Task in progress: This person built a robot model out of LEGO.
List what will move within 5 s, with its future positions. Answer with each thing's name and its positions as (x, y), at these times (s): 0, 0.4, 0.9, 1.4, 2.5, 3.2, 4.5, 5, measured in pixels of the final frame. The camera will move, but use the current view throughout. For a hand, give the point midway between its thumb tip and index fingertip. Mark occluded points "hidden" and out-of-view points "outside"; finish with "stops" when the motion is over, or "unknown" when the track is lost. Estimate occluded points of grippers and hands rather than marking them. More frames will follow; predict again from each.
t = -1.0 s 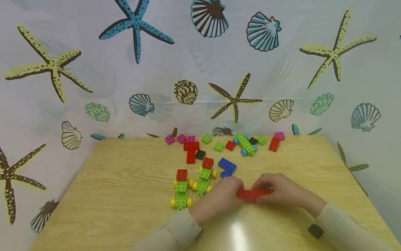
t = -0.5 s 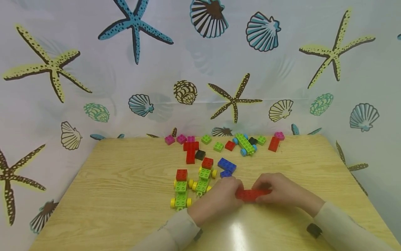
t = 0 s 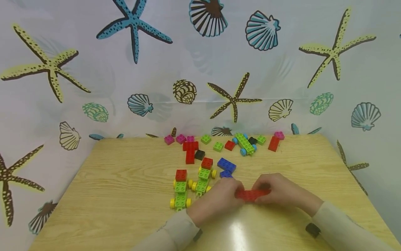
long red LEGO brick assembly: (253, 195) (255, 196) (255, 194) (255, 194) (254, 193) (252, 190) (198, 164) (197, 168)
left hand: (230, 191) (228, 190) (228, 188) (228, 189) (230, 188) (222, 185) (170, 162) (170, 166)
right hand: (238, 190) (244, 188) (245, 188) (245, 188) (244, 187) (246, 185) (200, 162) (199, 166)

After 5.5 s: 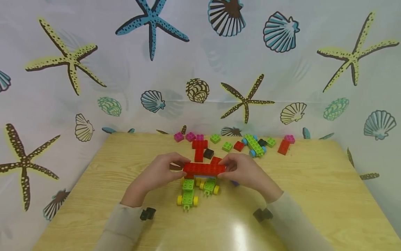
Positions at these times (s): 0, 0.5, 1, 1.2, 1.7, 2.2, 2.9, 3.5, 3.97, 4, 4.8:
long red LEGO brick assembly: (204, 169) (201, 170) (199, 173) (199, 174) (198, 175) (197, 176) (195, 173) (190, 170) stops
green LEGO car with yellow wheels and red block: (188, 189) (185, 191) (182, 193) (182, 193) (181, 194) (180, 194) (178, 191) (173, 188) stops
green LEGO car with yellow wheels and red block: (211, 180) (211, 180) (211, 180) (211, 180) (211, 180) (211, 180) (211, 180) (211, 178) (210, 182) (210, 182) (207, 187)
left hand: (179, 164) (177, 165) (174, 167) (175, 167) (173, 169) (173, 170) (171, 167) (167, 164) stops
right hand: (207, 166) (205, 168) (202, 172) (202, 172) (201, 173) (201, 174) (200, 170) (206, 158) (202, 162) (202, 163) (198, 165)

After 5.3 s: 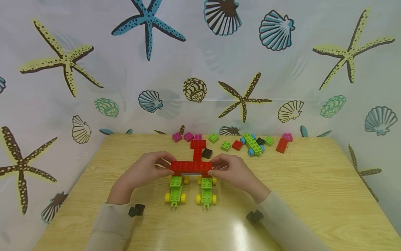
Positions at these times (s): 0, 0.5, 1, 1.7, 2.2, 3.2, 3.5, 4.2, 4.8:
long red LEGO brick assembly: (191, 167) (191, 168) (191, 169) (191, 170) (202, 179) (242, 173) (238, 165) (234, 170) (233, 171)
green LEGO car with yellow wheels and red block: (175, 186) (176, 188) (176, 188) (175, 189) (185, 199) (225, 192) (223, 183) (218, 189) (217, 190)
green LEGO car with yellow wheels and red block: (207, 188) (207, 188) (207, 188) (206, 190) (218, 199) (256, 194) (252, 184) (249, 189) (249, 190)
left hand: (168, 163) (168, 164) (168, 165) (171, 163) (179, 171) (214, 165) (212, 158) (207, 163) (206, 164)
right hand: (198, 164) (198, 165) (199, 166) (195, 165) (205, 173) (242, 167) (239, 159) (235, 163) (235, 164)

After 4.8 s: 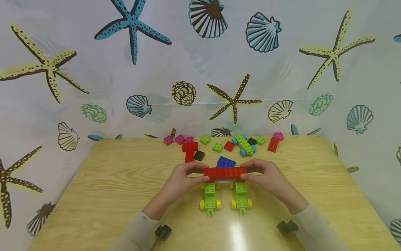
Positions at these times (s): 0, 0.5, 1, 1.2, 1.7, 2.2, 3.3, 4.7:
small black LEGO brick: (252, 142) (252, 142) (251, 141) (251, 141) (254, 138) (256, 137) (261, 149) (247, 167)
right hand: (227, 166) (238, 146) (238, 136) (236, 137) (235, 139) (237, 135) (240, 148) (231, 163)

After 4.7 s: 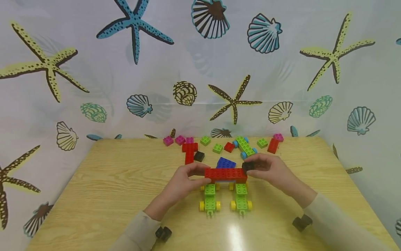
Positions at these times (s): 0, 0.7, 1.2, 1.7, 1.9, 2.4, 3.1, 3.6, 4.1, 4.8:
long red LEGO brick assembly: (226, 174) (225, 174) (225, 174) (225, 174) (226, 174) (231, 172) (237, 172) (237, 171) (237, 171) (233, 171)
green LEGO car with yellow wheels and red block: (210, 194) (210, 194) (210, 193) (209, 194) (210, 194) (215, 191) stops
green LEGO car with yellow wheels and red block: (241, 193) (240, 194) (241, 193) (240, 194) (241, 194) (246, 192) stops
small black LEGO brick: (247, 167) (247, 169) (246, 168) (246, 168) (248, 170) (253, 168) (258, 167) (259, 167) (259, 167) (255, 166)
left hand: (199, 168) (199, 169) (199, 169) (198, 169) (198, 169) (189, 155) (191, 148) (192, 151) stops
right hand: (231, 163) (230, 166) (228, 163) (225, 165) (222, 167) (226, 166) (230, 165) (231, 165) (231, 165) (227, 165)

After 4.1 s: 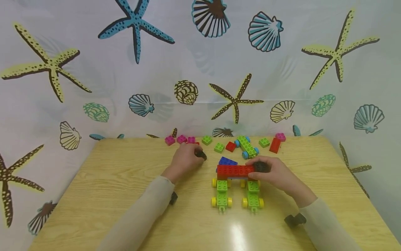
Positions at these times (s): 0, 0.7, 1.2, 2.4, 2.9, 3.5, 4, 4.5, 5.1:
long red LEGO brick assembly: (238, 171) (235, 171) (227, 172) stops
green LEGO car with yellow wheels and red block: (222, 190) (219, 190) (213, 193) stops
green LEGO car with yellow wheels and red block: (253, 190) (251, 190) (244, 190) stops
small black LEGO brick: (261, 167) (257, 166) (249, 166) stops
small black LEGO brick: (200, 154) (200, 155) (201, 159) (206, 169) stops
left hand: (192, 152) (192, 152) (191, 155) (196, 165) (198, 167) stops
right hand: (232, 164) (229, 165) (221, 166) (222, 166) (221, 166) (221, 166) (226, 164) (230, 164) (230, 164)

